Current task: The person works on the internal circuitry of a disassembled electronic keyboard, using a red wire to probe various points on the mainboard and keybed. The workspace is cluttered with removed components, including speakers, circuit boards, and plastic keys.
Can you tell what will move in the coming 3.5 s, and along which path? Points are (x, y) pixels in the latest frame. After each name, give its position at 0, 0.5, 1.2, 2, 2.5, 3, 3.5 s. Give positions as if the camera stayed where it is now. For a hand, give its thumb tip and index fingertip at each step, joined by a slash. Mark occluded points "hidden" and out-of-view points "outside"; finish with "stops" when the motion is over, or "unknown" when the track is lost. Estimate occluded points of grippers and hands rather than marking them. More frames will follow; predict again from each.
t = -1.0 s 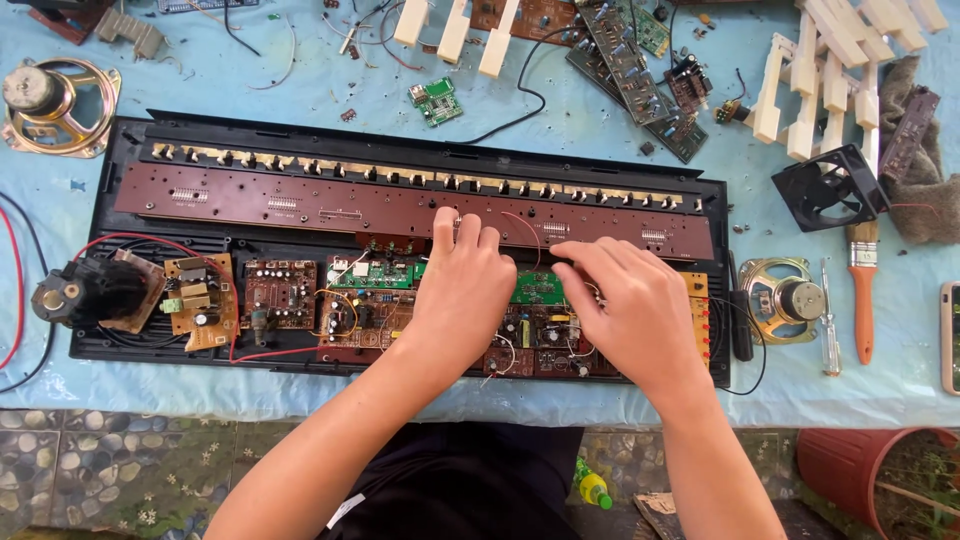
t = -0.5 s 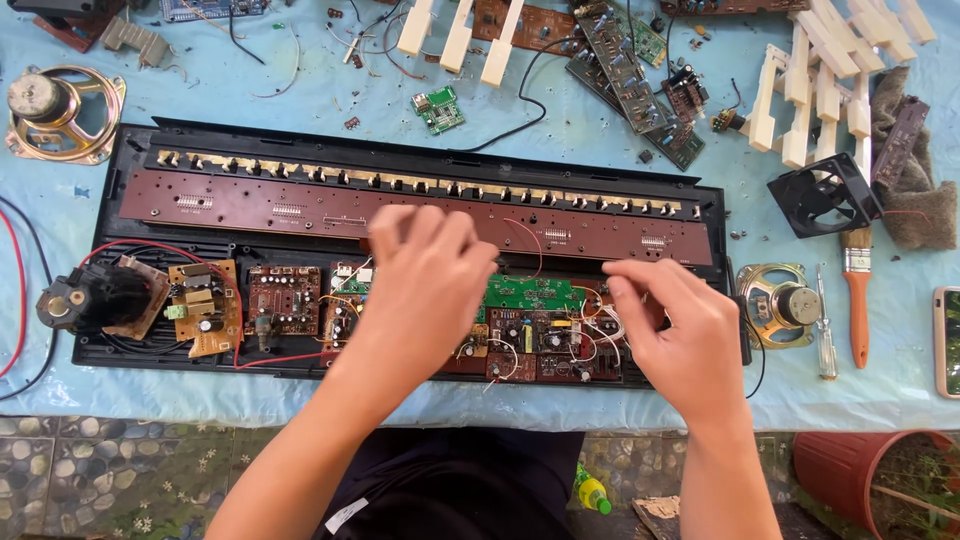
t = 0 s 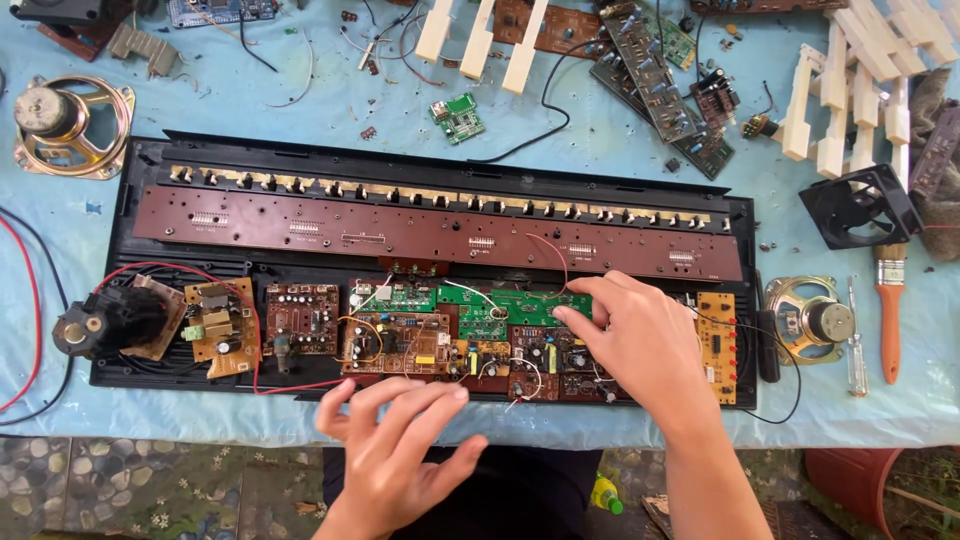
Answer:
long green circuit board: (528, 307) (517, 297) (516, 288) stops
left hand: (481, 434)/(462, 398) (515, 377)/(475, 328) (519, 362)/(477, 316) stops
right hand: (560, 314)/(573, 288) (557, 305)/(557, 294) (558, 299)/(552, 288) (559, 299)/(551, 288) (559, 309)/(559, 283) (536, 321)/(519, 295) (535, 317)/(520, 296)

